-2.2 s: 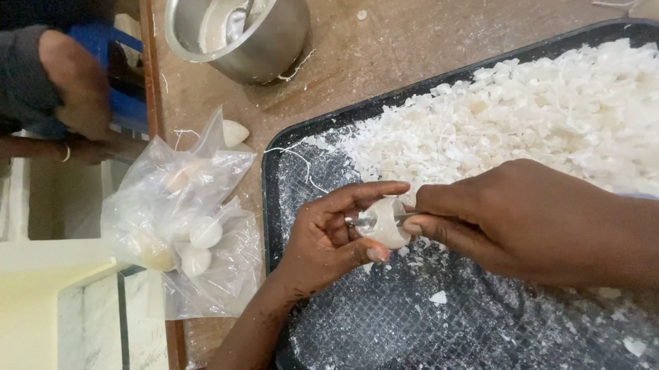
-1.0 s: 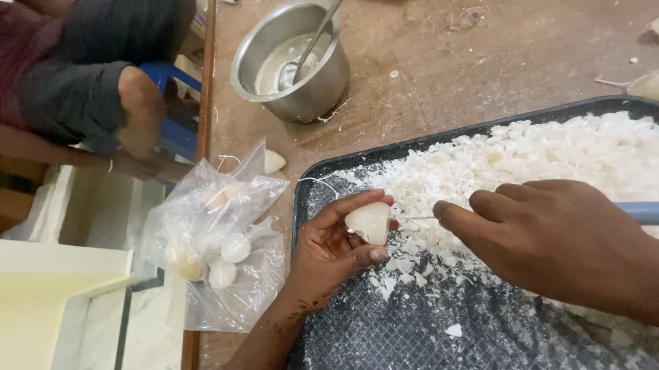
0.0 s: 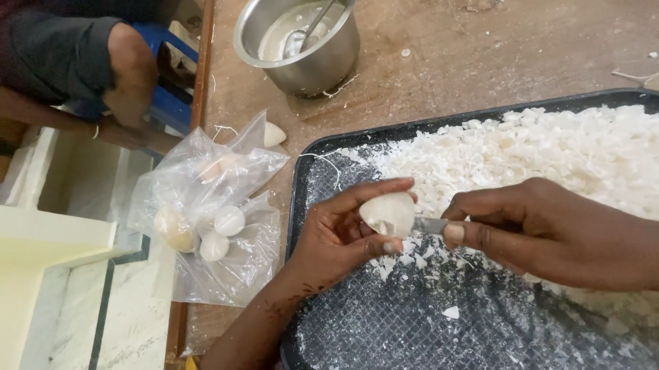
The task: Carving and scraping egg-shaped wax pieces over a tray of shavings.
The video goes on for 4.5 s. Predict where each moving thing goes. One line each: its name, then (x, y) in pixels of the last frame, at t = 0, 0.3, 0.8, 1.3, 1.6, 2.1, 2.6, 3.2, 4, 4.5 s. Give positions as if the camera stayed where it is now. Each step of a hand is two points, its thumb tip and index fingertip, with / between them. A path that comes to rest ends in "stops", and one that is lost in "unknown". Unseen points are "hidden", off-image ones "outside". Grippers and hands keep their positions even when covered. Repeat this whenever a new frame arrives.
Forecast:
hollow white wax half-egg: (389, 214) (368, 195) (381, 197) (378, 193) (378, 196) (365, 183) (390, 195) (396, 215) (398, 216) (401, 224)
blue-handled knife: (435, 226) (437, 201) (428, 201) (439, 196) (442, 204) (435, 191) (442, 205) (440, 224) (440, 224) (434, 232)
left hand: (401, 245)/(404, 187) (388, 221)/(378, 173) (393, 226)/(387, 173) (388, 214)/(384, 175) (395, 222)/(386, 178) (344, 181)/(369, 170) (392, 219)/(389, 173) (408, 242)/(400, 200) (416, 260)/(406, 187) (402, 242)/(411, 206)
right hand: (454, 235)/(457, 249) (470, 226)/(456, 198) (468, 228)/(454, 200) (474, 225)/(464, 195) (484, 238)/(465, 202) (482, 230)/(444, 182) (484, 230)/(477, 206) (470, 240)/(478, 241) (469, 253)/(474, 240) (495, 266)/(460, 225)

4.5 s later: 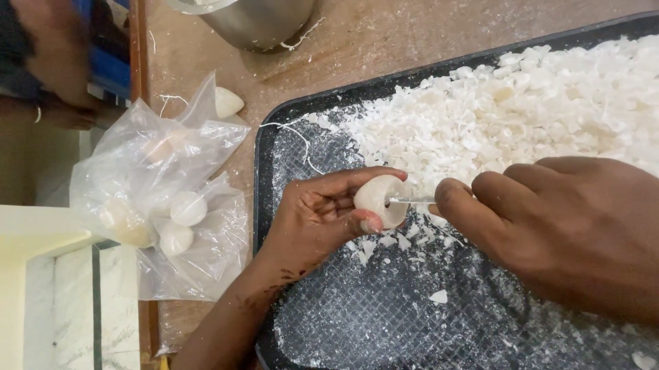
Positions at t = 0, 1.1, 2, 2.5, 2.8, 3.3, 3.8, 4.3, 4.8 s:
hollow white wax half-egg: (381, 200) (370, 198) (378, 214) (379, 208) (381, 217) (382, 232) (379, 250) (386, 249) (398, 232)
blue-handled knife: (420, 200) (416, 197) (416, 219) (416, 215) (418, 214) (624, 140) (612, 160) (615, 167) (641, 177)
left hand: (382, 223)/(392, 176) (374, 215)/(390, 183) (388, 249)/(401, 184) (389, 244)/(399, 178) (354, 186)/(401, 206) (394, 233)/(418, 220) (413, 268)/(412, 266) (428, 275)/(436, 215) (435, 251)/(443, 198)
right hand: (488, 234)/(449, 191) (486, 218)/(445, 183) (434, 238)/(455, 250) (438, 231)/(464, 245) (467, 234)/(455, 207) (472, 227)/(443, 202) (460, 250)/(446, 224) (456, 262)/(457, 228) (461, 256)/(449, 225)

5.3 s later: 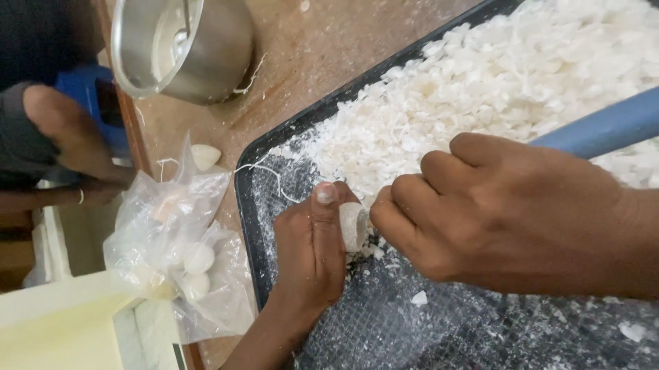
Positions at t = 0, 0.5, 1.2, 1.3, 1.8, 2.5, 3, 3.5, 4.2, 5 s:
hollow white wax half-egg: (352, 226) (347, 232) (340, 222) (343, 223) (341, 248) (298, 181) (321, 194) (333, 210) (338, 203) (348, 222)
blue-handled knife: (597, 131) (616, 134) (588, 121) (592, 115) (609, 165) (363, 186) (375, 175) (379, 192) (380, 188) (380, 220)
left hand: (320, 183)/(361, 212) (298, 196)/(357, 210) (299, 186)/(359, 225) (309, 184)/(357, 226) (321, 242)/(358, 229) (292, 209)/(285, 143) (351, 224)/(318, 165) (354, 230)/(347, 179) (305, 177)/(360, 193) (324, 207)/(373, 179)
right hand: (422, 215)/(455, 200) (400, 227)/(435, 214) (412, 200)/(447, 189) (416, 196)/(447, 183) (383, 252)/(408, 259) (413, 209)/(436, 164) (432, 201)/(448, 159) (444, 201)/(449, 172) (447, 198)/(428, 168) (405, 222)/(448, 227)

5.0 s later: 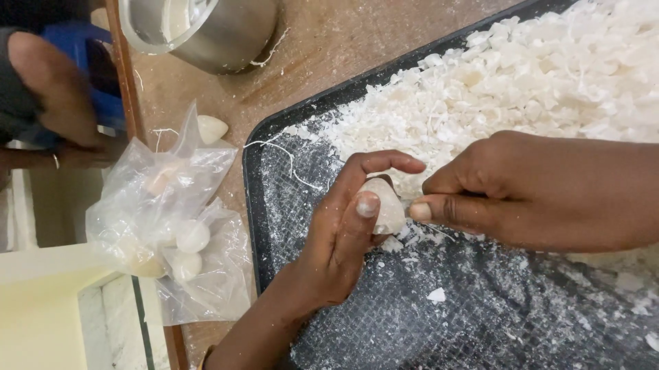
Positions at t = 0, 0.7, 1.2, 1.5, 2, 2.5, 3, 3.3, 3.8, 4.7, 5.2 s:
hollow white wax half-egg: (384, 207) (388, 218) (384, 229) (379, 209) (356, 200) (392, 208) (392, 214) (392, 192) (382, 205) (378, 209) (369, 212)
blue-handled knife: (408, 211) outside (396, 229) outside (404, 204) (419, 204) (412, 212) outside outside outside (384, 214)
left hand: (366, 187)/(410, 166) (351, 169)/(397, 224) (354, 221)/(390, 214) (340, 166)/(395, 200) (319, 141)/(375, 195) (365, 168)/(397, 198) (369, 187)/(394, 198) (352, 194)/(391, 151) (346, 160)/(390, 212) (358, 162)/(389, 211) (346, 211)/(385, 202)
right hand: (437, 214)/(480, 224) (458, 225)/(486, 207) (431, 244)/(473, 260) (470, 206)/(467, 182) (468, 231)/(475, 191) (464, 232)/(511, 212) (435, 230)/(495, 261) (448, 214)/(475, 179) (464, 207)/(477, 192) (452, 191)/(489, 177) (415, 225)/(477, 250)

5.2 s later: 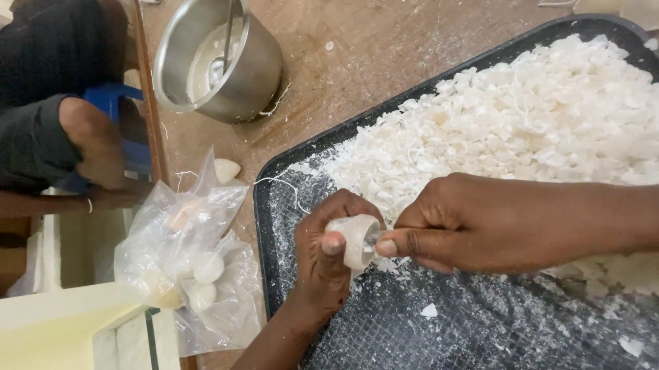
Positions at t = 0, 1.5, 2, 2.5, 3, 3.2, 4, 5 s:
hollow white wax half-egg: (355, 239) (353, 231) (315, 208) (325, 209) (334, 218) (333, 217) (339, 217) (324, 214)
blue-handled knife: (371, 243) (384, 235) (376, 200) (375, 194) (384, 195) (385, 201) (388, 192) (363, 170)
left hand: (333, 237)/(372, 233) (383, 245)/(365, 194) (330, 236)/(319, 174) (351, 236)/(329, 180) (359, 251)/(350, 186) (340, 247)/(342, 179) (348, 237)/(339, 189) (340, 243)/(327, 182)
right hand: (397, 251)/(454, 272) (398, 237)/(429, 266) (426, 215)/(429, 189) (426, 209)/(417, 174) (434, 209)/(406, 180) (443, 209)/(403, 187) (452, 204)/(412, 178) (437, 183)/(378, 166)

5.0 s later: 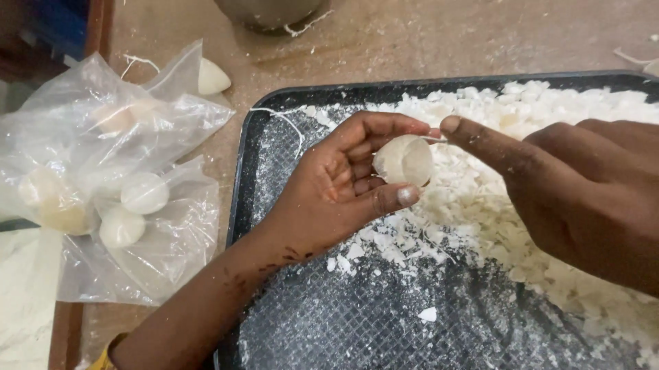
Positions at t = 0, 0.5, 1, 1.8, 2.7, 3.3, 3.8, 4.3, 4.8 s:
hollow white wax half-egg: (404, 161) (395, 155) (384, 170) (386, 163) (326, 118) (319, 126) (320, 138) (322, 141) (319, 148)
blue-handled knife: (437, 140) (455, 154) (441, 160) (443, 159) outside (458, 186) (582, 178) (562, 181) outside
left hand: (415, 197)/(417, 131) (399, 180)/(397, 123) (408, 205)/(386, 138) (404, 192)/(398, 132) (344, 124)/(348, 99) (327, 125)/(336, 101) (323, 135)/(337, 111) (322, 137)/(336, 114) (316, 144)/(339, 127)
right hand: (505, 181)/(462, 140) (494, 196)/(479, 149) (469, 193)/(463, 161) (469, 187)/(470, 157) (476, 239)/(447, 203) (490, 216)/(416, 187) (445, 208)/(381, 201) (416, 200)/(348, 190) (511, 245)/(440, 229)

